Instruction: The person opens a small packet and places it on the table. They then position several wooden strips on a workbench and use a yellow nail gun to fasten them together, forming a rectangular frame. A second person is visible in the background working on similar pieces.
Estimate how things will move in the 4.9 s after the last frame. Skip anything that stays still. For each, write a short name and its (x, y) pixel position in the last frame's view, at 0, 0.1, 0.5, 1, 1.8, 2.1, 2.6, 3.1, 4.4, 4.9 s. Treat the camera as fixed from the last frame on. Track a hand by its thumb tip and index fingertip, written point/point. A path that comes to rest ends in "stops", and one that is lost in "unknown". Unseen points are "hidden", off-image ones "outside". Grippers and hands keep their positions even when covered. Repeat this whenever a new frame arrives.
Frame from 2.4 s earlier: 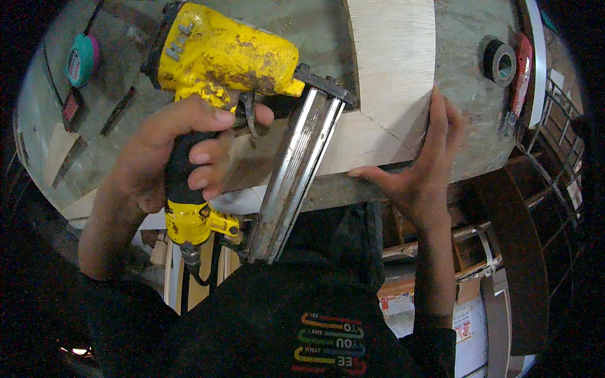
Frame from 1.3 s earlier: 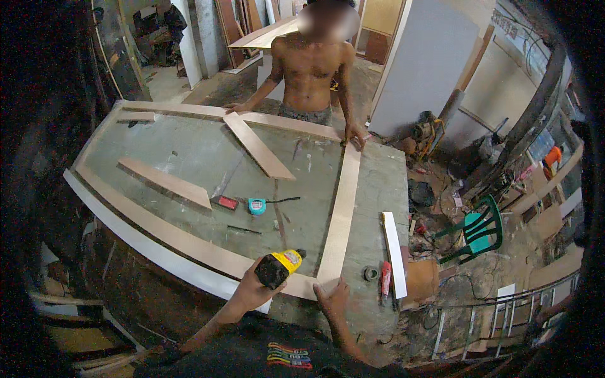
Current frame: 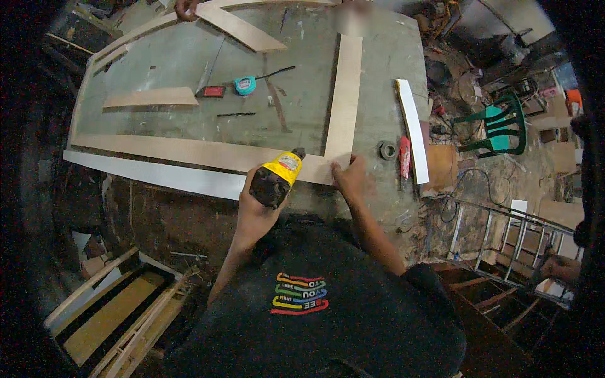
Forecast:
yellow nail gun: (279, 177) (281, 178) (288, 142) (268, 127) (312, 111) (357, 156) stops
left hand: (287, 199)/(269, 169) (292, 198)/(270, 164) (297, 163)/(268, 127) (275, 143)/(259, 131) (299, 139)/(294, 121) (279, 155)/(259, 118) (291, 203)/(291, 189) (302, 227)/(305, 218) (227, 154)/(218, 139) (190, 175)/(180, 163)
right hand: (332, 164)/(352, 157) (331, 174)/(350, 163) (313, 201)/(332, 173) (333, 187)/(347, 168) (363, 191)/(375, 181) (363, 192)/(375, 182) (371, 194)/(386, 187) stops

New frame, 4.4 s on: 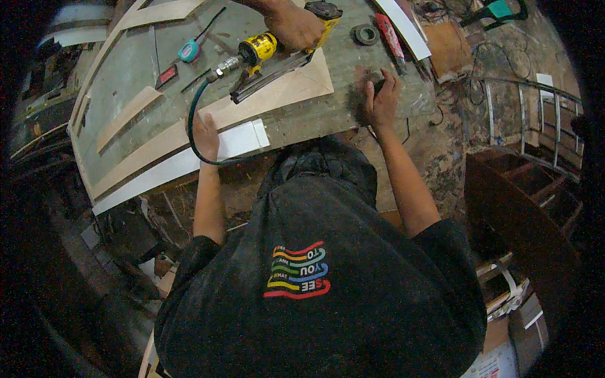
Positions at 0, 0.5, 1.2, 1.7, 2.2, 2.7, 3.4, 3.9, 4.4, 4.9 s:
left hand: (208, 114)/(194, 106) (184, 152)/(171, 147) (297, 234)/(292, 232) (263, 204)/(257, 201) (294, 226)/(294, 226) (291, 223)/(293, 222) (296, 218)/(296, 217) (284, 204)/(282, 204) (291, 132)/(280, 123) (286, 123)/(266, 115)
right hand: (368, 82)/(384, 69) (369, 83)/(384, 69) (370, 84)/(386, 68) (368, 80)/(383, 66) (370, 79)/(383, 65) (369, 77)/(383, 63) (367, 75)/(381, 62) stops

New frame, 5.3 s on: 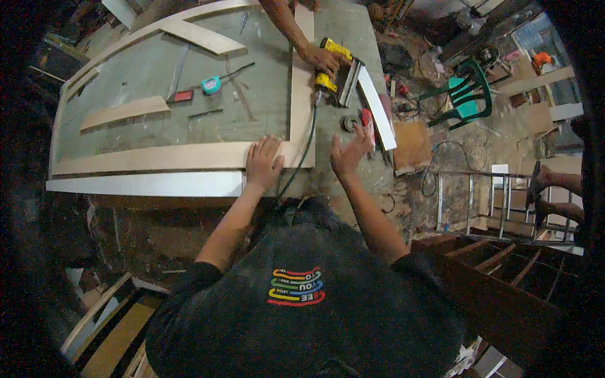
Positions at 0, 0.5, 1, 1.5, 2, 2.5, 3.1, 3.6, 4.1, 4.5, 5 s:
yellow nail gun: (335, 66) (337, 65) (340, 65) (364, 87) (391, 148) (454, 217) (489, 241) (505, 218) (511, 204) (519, 177) (513, 144)
left hand: (281, 156)/(278, 139) (286, 161)/(281, 141) (288, 161)/(283, 142) (287, 157)/(283, 139) (269, 180)/(264, 166) (295, 194)/(293, 177) (330, 181)/(309, 164) (311, 167)/(289, 156) (309, 189)/(290, 182) (315, 197)/(302, 204) (379, 115)/(372, 111)
right hand: (336, 134)/(355, 123) (315, 87)/(334, 81) (324, 76)/(348, 69) (356, 112)/(376, 95) (375, 167)/(387, 151) (442, 229)/(464, 212) (493, 225)/(486, 218) (498, 210)/(495, 202) (518, 197)/(508, 193) (522, 167)/(512, 164) (508, 143)/(507, 136)

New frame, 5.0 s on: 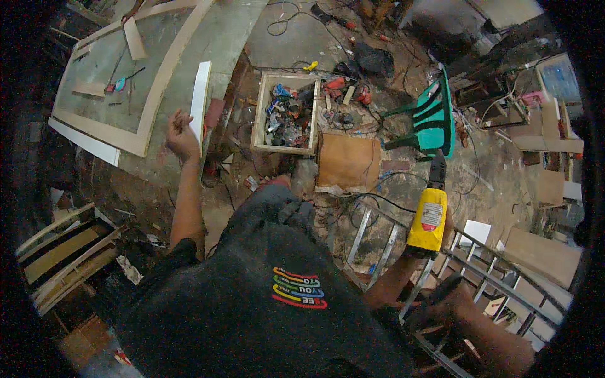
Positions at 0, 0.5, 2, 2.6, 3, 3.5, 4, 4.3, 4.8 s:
yellow nail gun: (428, 220) (408, 151) (364, 10) outside outside outside outside outside outside
left hand: (186, 114)/(181, 110) (251, 73)/(245, 46) (255, 72)/(233, 58) (249, 68)/(218, 58) (247, 74)/(220, 60) (235, 12)/(217, 16) outside/(210, 4) stops
right hand: (422, 215)/(433, 203) (413, 151)/(432, 144) (364, 13)/(366, 15) outside outside (230, 1)/(229, 3) outside outside outside

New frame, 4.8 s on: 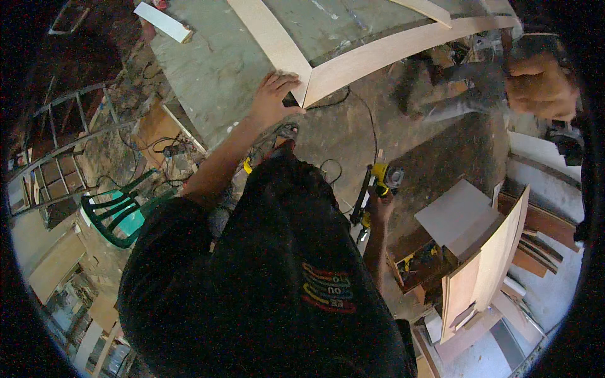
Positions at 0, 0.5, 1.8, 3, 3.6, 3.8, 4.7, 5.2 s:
yellow nail gun: (381, 181) (391, 159) (385, 171) (386, 180) (389, 186) (388, 178) outside outside
left hand: (302, 113)/(301, 80) (294, 119)/(322, 108) (300, 112)/(321, 107) (306, 118)/(329, 70) (305, 103)/(327, 39) (299, 110)/(308, 43) (271, 127)/(263, 67) (265, 114)/(257, 61)
right hand: (371, 188)/(375, 191) (376, 173)/(377, 179) (364, 183)/(365, 189) (370, 197)/(379, 202) (371, 199)/(381, 202) (374, 191)/(381, 195) (328, 24)/(350, 1) (279, 19)/outside

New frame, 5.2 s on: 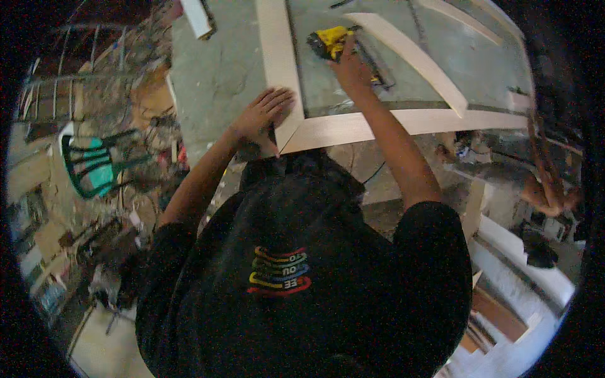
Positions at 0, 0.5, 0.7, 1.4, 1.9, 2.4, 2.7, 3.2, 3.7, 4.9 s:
long mitred wooden strip: (444, 120) (444, 120) (434, 119) (435, 120) (436, 119) (439, 120) (439, 119) (431, 128) (430, 125) (447, 125)
left hand: (274, 153)/(290, 99) (262, 159)/(279, 96) (263, 159)/(277, 101) (260, 152)/(265, 117) (259, 154)/(265, 117) (258, 147)/(265, 119) (261, 158)/(261, 132) (247, 180)/(249, 161) (247, 178)/(252, 166) (266, 154)/(270, 111)
right hand: (326, 61)/(351, 38) (389, 116)/(403, 95) (386, 138)/(399, 105) (386, 136)/(390, 104) (385, 138)/(389, 104) (386, 139)/(391, 105) (387, 137)/(394, 105) (372, 154)/(377, 121) (366, 153)/(375, 119) (391, 140)/(401, 111)

